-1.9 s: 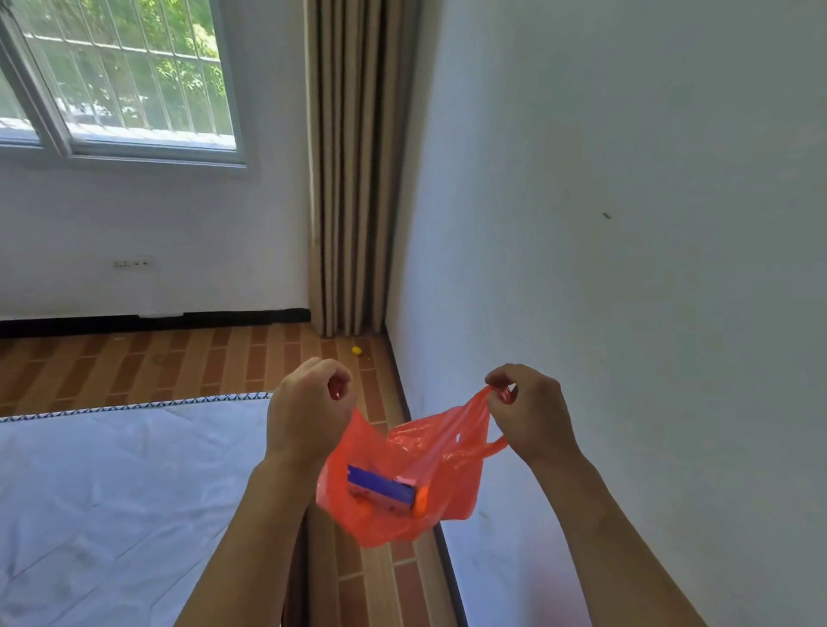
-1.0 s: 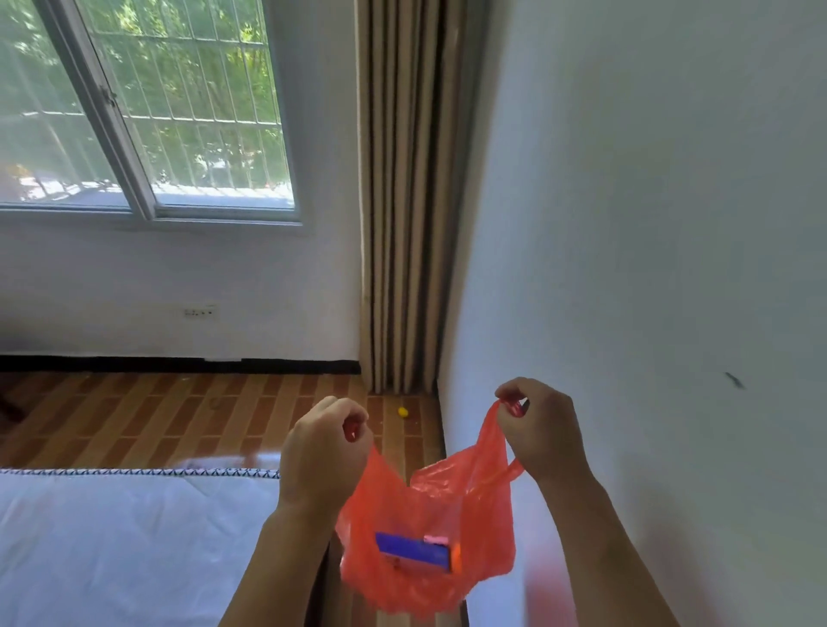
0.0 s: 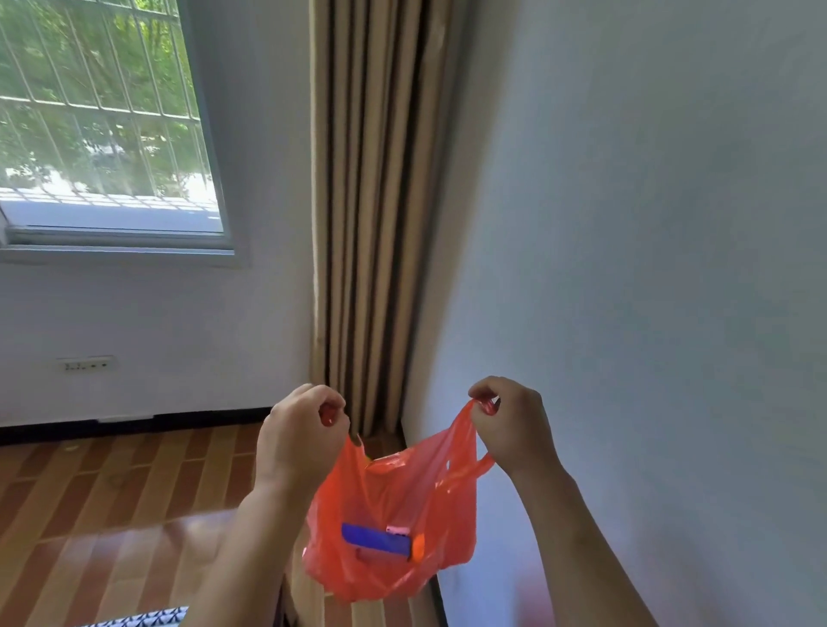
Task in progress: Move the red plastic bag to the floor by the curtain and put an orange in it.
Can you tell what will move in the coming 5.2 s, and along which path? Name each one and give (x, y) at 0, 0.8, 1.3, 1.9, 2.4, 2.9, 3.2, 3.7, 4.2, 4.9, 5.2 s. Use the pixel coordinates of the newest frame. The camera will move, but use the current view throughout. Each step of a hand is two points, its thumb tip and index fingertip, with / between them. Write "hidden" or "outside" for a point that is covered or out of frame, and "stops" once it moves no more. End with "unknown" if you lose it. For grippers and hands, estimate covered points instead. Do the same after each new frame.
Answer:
red plastic bag: (392, 520) (318, 415) (320, 365) (298, 374) (305, 420) (313, 446) (312, 459) (314, 468) (322, 468) (322, 483) (322, 480)
left hand: (335, 417)/(343, 412) (254, 343)/(256, 338) (263, 338)/(264, 332) (253, 365)/(255, 359) (268, 413)/(270, 406) (293, 432)/(293, 428) (299, 449)/(296, 444) (288, 470)/(276, 477) (323, 458)/(317, 439) (313, 486)/(293, 475) (319, 479)/(315, 463)
right hand: (484, 407)/(470, 396) (382, 316)/(371, 310) (354, 303)/(346, 299) (333, 336)/(325, 332) (332, 385)/(326, 382) (326, 423)/(326, 422) (319, 445)/(319, 441) (314, 470)/(313, 459) (329, 455)/(329, 453) (336, 485)/(335, 462) (332, 474)/(330, 457)

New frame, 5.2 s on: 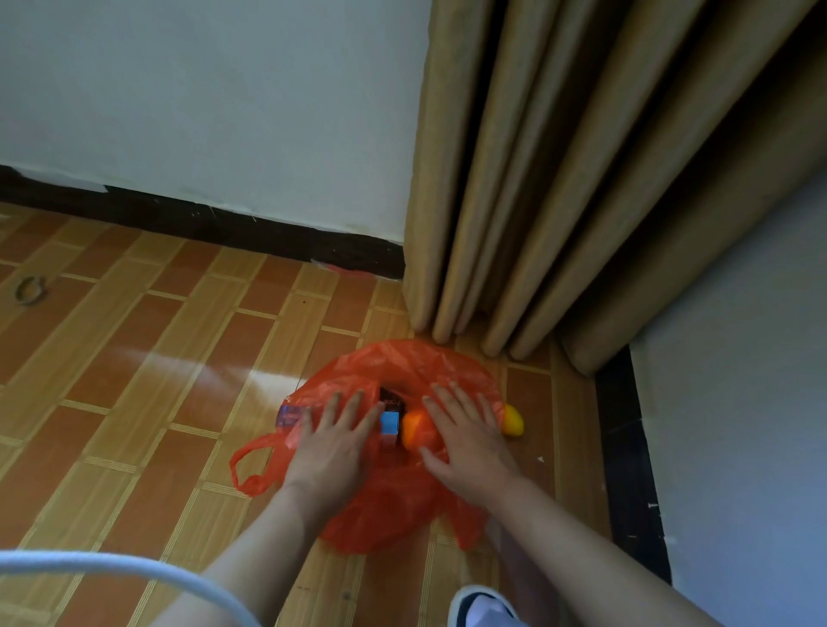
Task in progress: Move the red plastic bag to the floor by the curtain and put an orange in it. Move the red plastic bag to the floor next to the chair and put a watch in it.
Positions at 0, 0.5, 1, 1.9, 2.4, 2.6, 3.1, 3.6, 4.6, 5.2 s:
red plastic bag: (392, 442) (392, 444) (403, 441) (394, 445) (390, 444) (390, 443) (389, 441) (384, 439) (377, 428) (337, 366)
small yellow-orange citrus fruit: (512, 420) (512, 420) (506, 413) (450, 405) (393, 461) (393, 461) (393, 461) (393, 461) (375, 456) (312, 402)
left hand: (379, 443)/(380, 393) (363, 472)/(342, 401) (386, 447)/(369, 391) (356, 447)/(335, 374) (316, 440)/(325, 387) (319, 440)/(328, 427) (283, 471)/(260, 438) (286, 474)/(266, 434) (322, 397)/(312, 408) unknown
right hand: (420, 444)/(425, 390) (446, 451)/(451, 399) (509, 416)/(507, 383) (454, 428)/(449, 382) (424, 461)/(408, 418) (439, 460)/(436, 414) (490, 487)/(482, 436) (448, 419)/(445, 404) (431, 378)/(419, 361) outside

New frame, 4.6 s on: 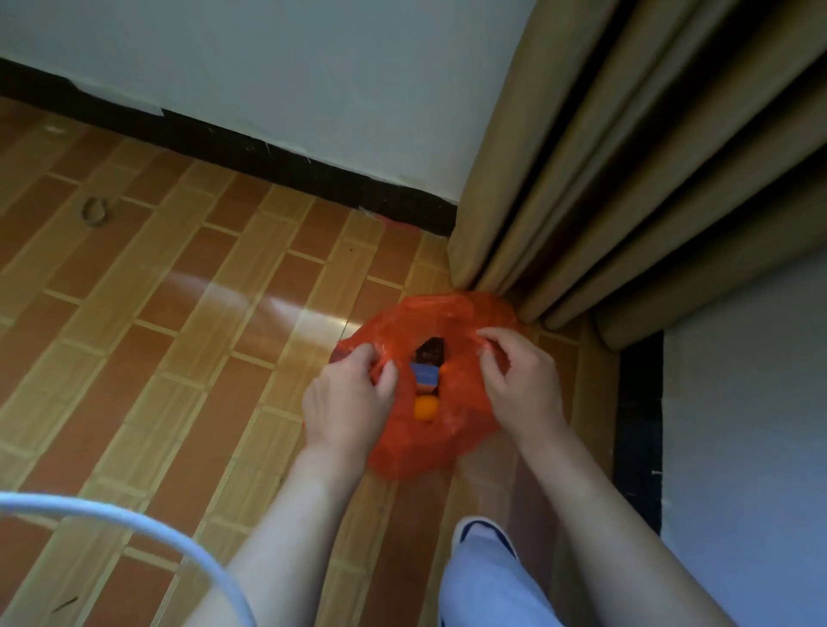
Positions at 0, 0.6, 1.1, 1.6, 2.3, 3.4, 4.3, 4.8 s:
red plastic bag: (429, 384) (529, 389) hidden hidden hidden hidden hidden outside
small yellow-orange citrus fruit: (426, 408) (534, 425) hidden hidden hidden hidden hidden outside
left hand: (392, 356)/(380, 364) (302, 324)/(353, 268) unknown
right hand: (488, 349)/(478, 333) outside unknown

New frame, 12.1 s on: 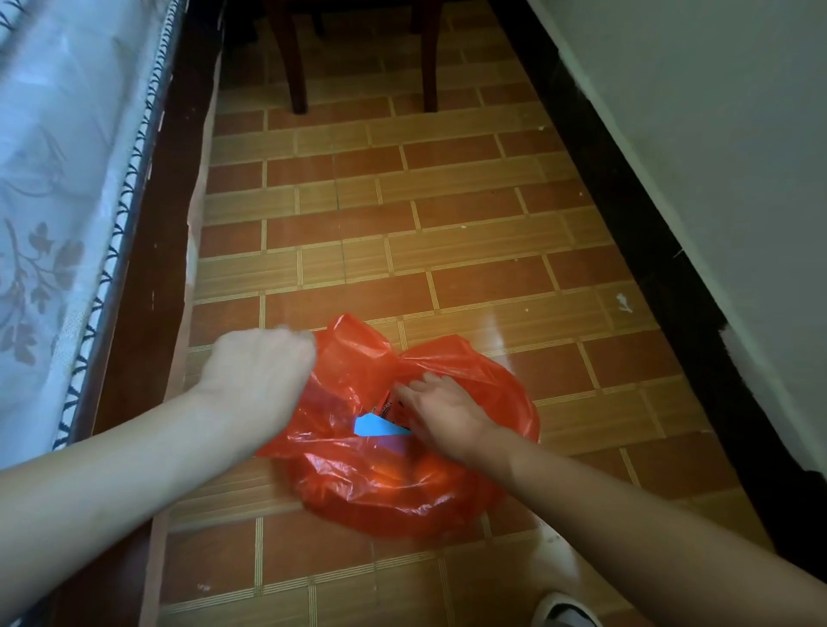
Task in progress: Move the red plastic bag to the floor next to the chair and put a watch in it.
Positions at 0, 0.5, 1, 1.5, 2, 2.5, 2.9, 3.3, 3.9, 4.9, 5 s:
red plastic bag: (401, 433) (407, 434) (440, 408) hidden hidden hidden hidden hidden hidden hidden hidden
right hand: (414, 414)/(395, 390) (458, 351)/(452, 348) (521, 371)/(502, 356) unknown

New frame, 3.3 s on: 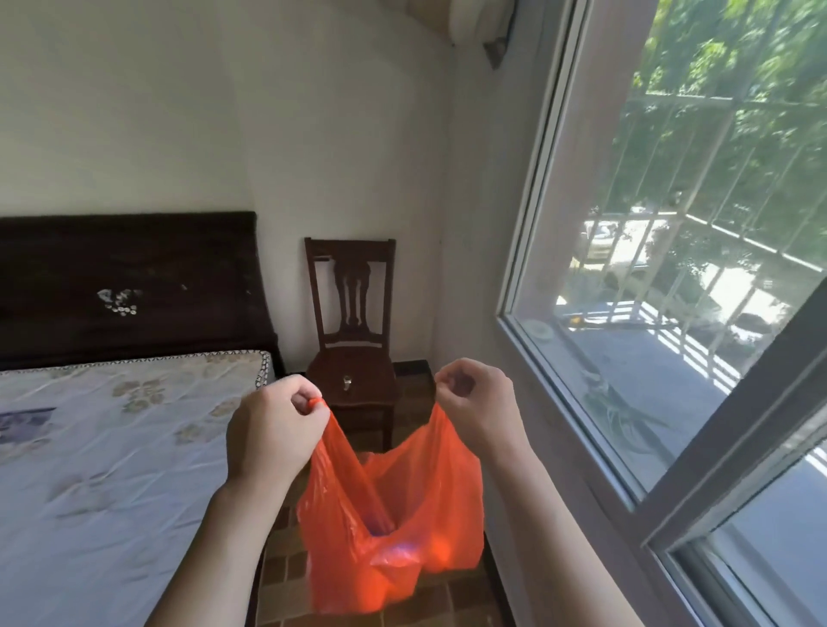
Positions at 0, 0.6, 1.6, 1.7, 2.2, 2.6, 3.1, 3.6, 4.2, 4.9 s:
red plastic bag: (392, 517) (319, 417) (329, 356) (329, 354) (307, 356) (287, 360) (299, 385) (309, 405) (320, 430) (318, 466)
small yellow-orange citrus fruit: hidden hidden hidden hidden hidden hidden (297, 391) (308, 407) (320, 435) hidden
left hand: (316, 410)/(320, 407) (291, 351)/(290, 347) (284, 334)/(287, 328) (283, 342)/(286, 336) (263, 350)/(263, 345) (246, 339)/(247, 335) (267, 394)/(265, 391) (281, 420)/(281, 414) (299, 433)/(300, 430) (302, 461)/(302, 455)
right hand: (448, 390)/(435, 388) (388, 341)/(378, 340) (364, 312)/(357, 309) (362, 320)/(356, 317) (347, 326)/(339, 324) (329, 317)/(321, 314) (332, 373)/(325, 369) (338, 397)/(332, 393) (344, 426)/(340, 422) (329, 457)/(325, 455)

